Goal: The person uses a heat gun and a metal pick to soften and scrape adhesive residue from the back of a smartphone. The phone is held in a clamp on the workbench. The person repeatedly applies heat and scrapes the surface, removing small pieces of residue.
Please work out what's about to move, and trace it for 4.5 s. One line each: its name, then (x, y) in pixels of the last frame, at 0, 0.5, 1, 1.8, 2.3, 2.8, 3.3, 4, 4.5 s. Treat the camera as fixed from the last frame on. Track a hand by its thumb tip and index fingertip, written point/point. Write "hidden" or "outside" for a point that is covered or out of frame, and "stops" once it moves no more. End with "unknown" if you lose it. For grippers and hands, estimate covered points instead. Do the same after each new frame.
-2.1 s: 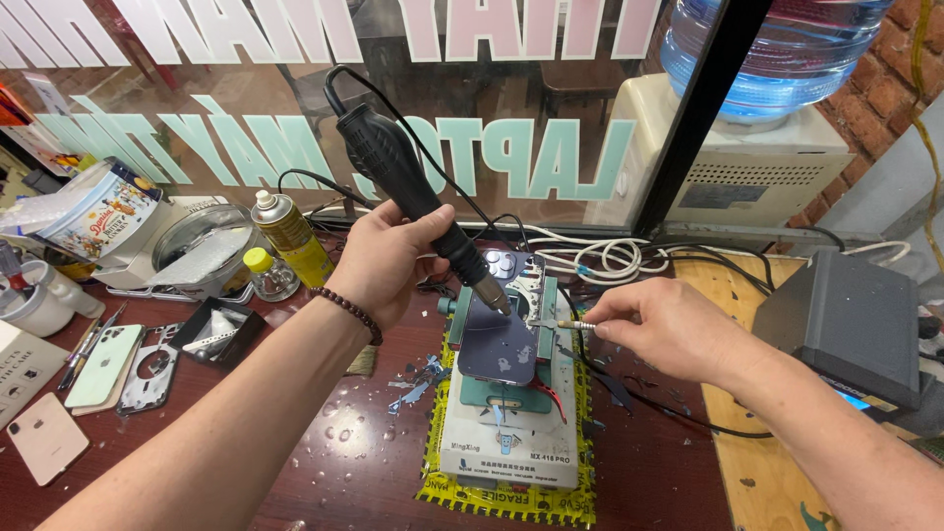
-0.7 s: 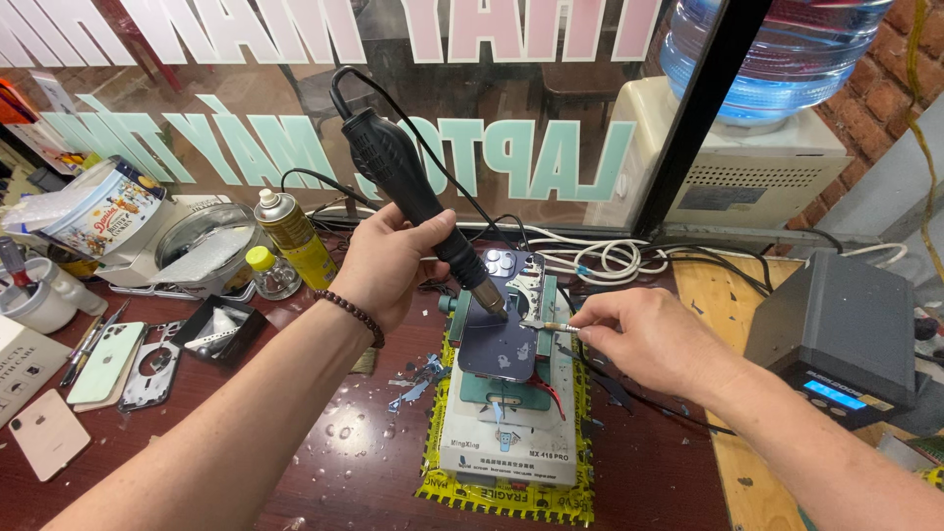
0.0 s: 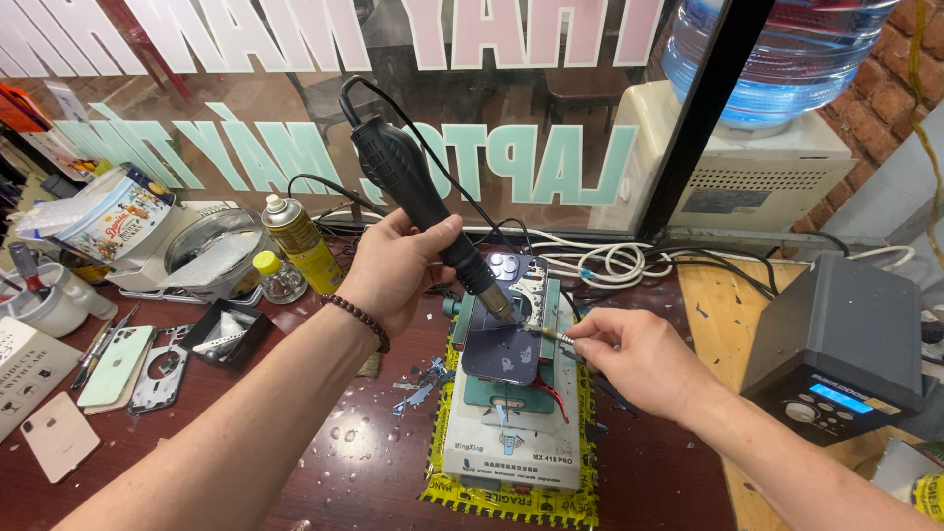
black heat gun: (422, 207) (404, 192) (370, 189) (370, 207) (394, 205) (392, 207) (379, 202) stops
metal pick: (558, 338) (542, 323) (555, 271) (539, 323) (521, 330) (516, 326) (516, 324) (519, 325) (511, 318)
left hand: (452, 220)/(450, 225) (433, 200)/(430, 204) (398, 196)/(397, 198) (399, 212)/(400, 216) (423, 218)/(421, 215) (421, 219)/(420, 218) (409, 210)/(408, 215) stops
right hand: (575, 344)/(572, 341) (562, 334)/(559, 326) (569, 286)/(566, 281) (560, 332)/(550, 319) (551, 337)/(538, 328) (546, 332)/(532, 324) (540, 331)/(533, 322) (549, 329)/(541, 320) (536, 326)/(525, 318)

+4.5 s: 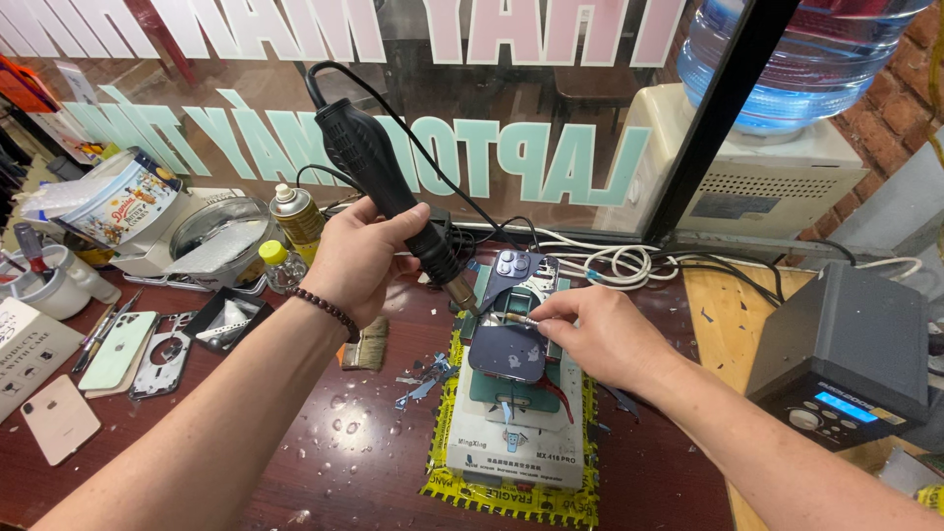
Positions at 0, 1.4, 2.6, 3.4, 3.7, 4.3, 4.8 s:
black heat gun: (391, 196) (415, 178) (405, 170) (431, 175) (417, 175) (414, 180) (402, 182)
metal pick: (519, 317) (517, 315) (555, 297) (542, 299) (546, 302) (521, 311) (546, 301)
left hand: (420, 209)/(419, 214) (447, 192)/(441, 192) (438, 185)/(434, 180) (461, 190)/(457, 186) (445, 188)/(443, 185) (444, 194)/(438, 194) (433, 195)/(430, 193)
right hand: (544, 326)/(533, 317) (541, 338)/(533, 329) (568, 310)/(567, 302) (560, 316)/(556, 316) (565, 321)/(566, 315) (536, 324)/(537, 320) (563, 318)/(567, 309)

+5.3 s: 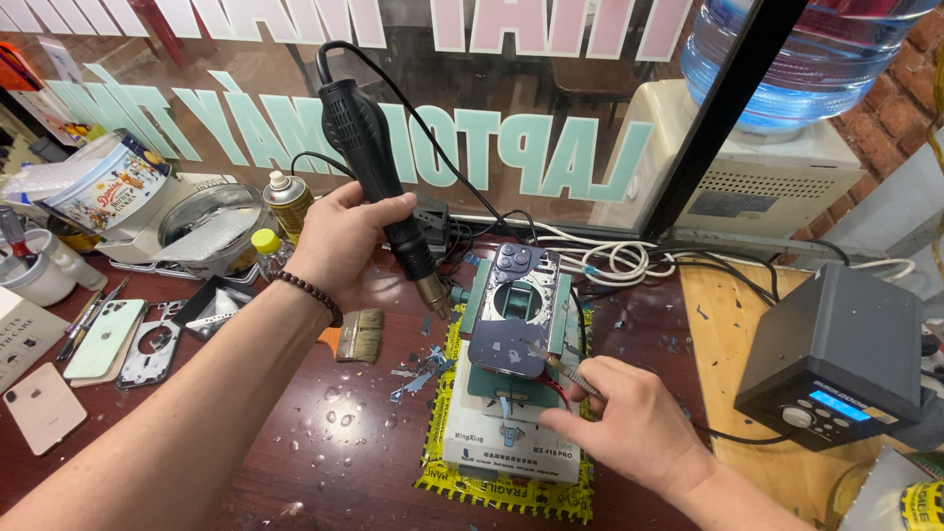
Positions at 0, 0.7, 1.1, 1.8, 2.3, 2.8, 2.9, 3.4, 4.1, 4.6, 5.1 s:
black heat gun: (381, 189) (376, 195) (377, 196) (413, 211) (443, 208) (462, 218) (459, 216) (443, 217) (476, 173) (490, 172) (483, 158)
metal pick: (575, 378) (616, 275) (580, 262) (645, 364) (663, 325) (642, 354) (628, 346) (636, 393) (592, 331) (585, 318) (579, 317)
purple smartphone: (515, 310) (515, 310) (514, 305) (548, 317) (552, 325) (548, 328) stops
green phone clamp: (513, 345) (513, 345) (511, 342) (534, 359) (536, 364) (532, 363) (529, 362) (521, 366) stops
left hand: (412, 195)/(404, 203) (401, 205)/(396, 207) (405, 208)/(397, 215) (434, 219)/(432, 221) (465, 219)/(460, 224) (482, 227)/(481, 228) (480, 225)/(478, 227) (462, 230)/(464, 232) (503, 198)/(504, 191) (518, 197)/(516, 188) (510, 186)/(507, 179)
right hand: (551, 417)/(584, 394) (600, 290)/(602, 300) (573, 277)/(582, 292) (611, 376)/(618, 390) (632, 341)/(635, 364) (617, 365)/(606, 370) (602, 365)/(598, 371) (595, 409)/(608, 425) (613, 358)/(621, 347) (606, 342)/(608, 331) (594, 337)/(601, 332)

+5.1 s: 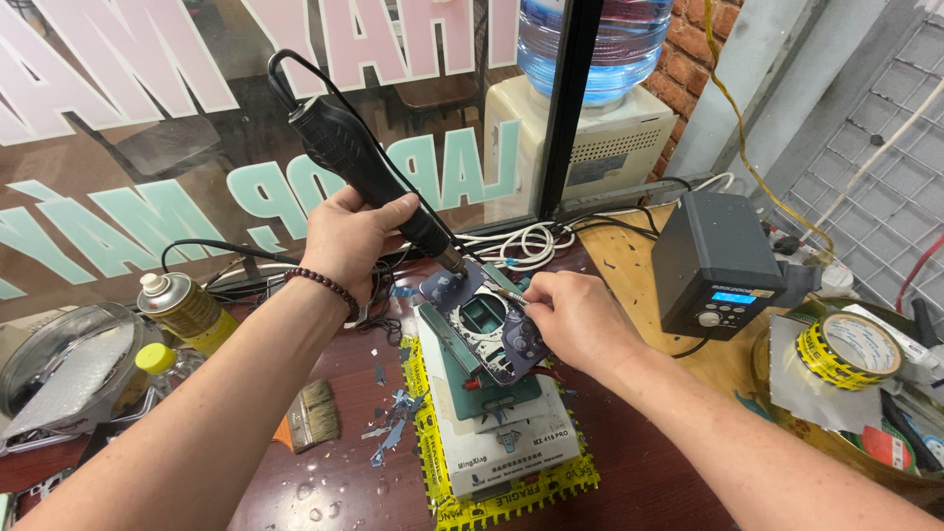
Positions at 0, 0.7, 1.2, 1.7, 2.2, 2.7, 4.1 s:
black heat gun: (376, 183) (386, 172) (373, 169) (364, 175) (380, 169) (394, 176) (370, 179)

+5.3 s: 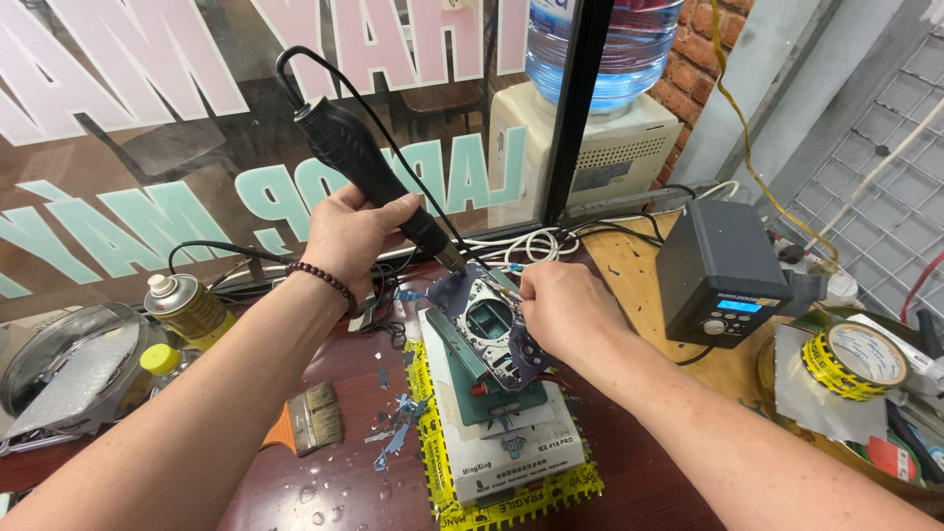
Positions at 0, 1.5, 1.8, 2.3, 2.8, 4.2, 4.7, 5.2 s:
metal pick: (507, 292) (504, 293) (504, 288) (500, 286) (494, 286) (499, 284) (490, 279) (488, 281)
right hand: (530, 304)/(529, 299) (518, 298)/(517, 296) (518, 297)/(518, 295) (517, 301)/(519, 300) (507, 300)/(515, 296) (513, 296)/(519, 296) (505, 286)/(509, 286) (505, 290)/(508, 292)

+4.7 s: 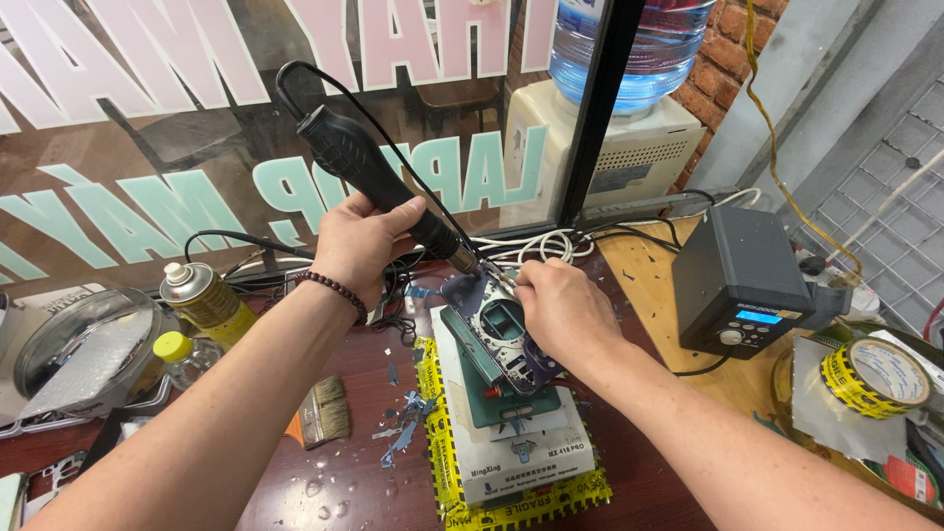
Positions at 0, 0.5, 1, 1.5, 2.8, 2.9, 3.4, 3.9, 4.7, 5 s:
black heat gun: (383, 186) (390, 180) (372, 189) (347, 209) (353, 185) (352, 186) (367, 178) stops
metal pick: (506, 280) (504, 282) (508, 280) (510, 277) (500, 274) (497, 274) (500, 273) (498, 269) (501, 270) (494, 259)
left hand: (419, 202)/(418, 196) (424, 194)/(420, 188) (405, 202)/(403, 197) (383, 218)/(378, 217) (390, 195)/(384, 191) (388, 196)/(381, 194) (405, 193)/(396, 188) stops
right hand: (521, 289)/(525, 289) (522, 292)/(524, 294) (521, 281)/(525, 281) (526, 282)/(523, 274) (517, 279)/(512, 273) (516, 279)/(512, 275) (518, 282)/(515, 280) (514, 277)/(511, 278) (519, 275)/(514, 272) (507, 263)/(505, 260)

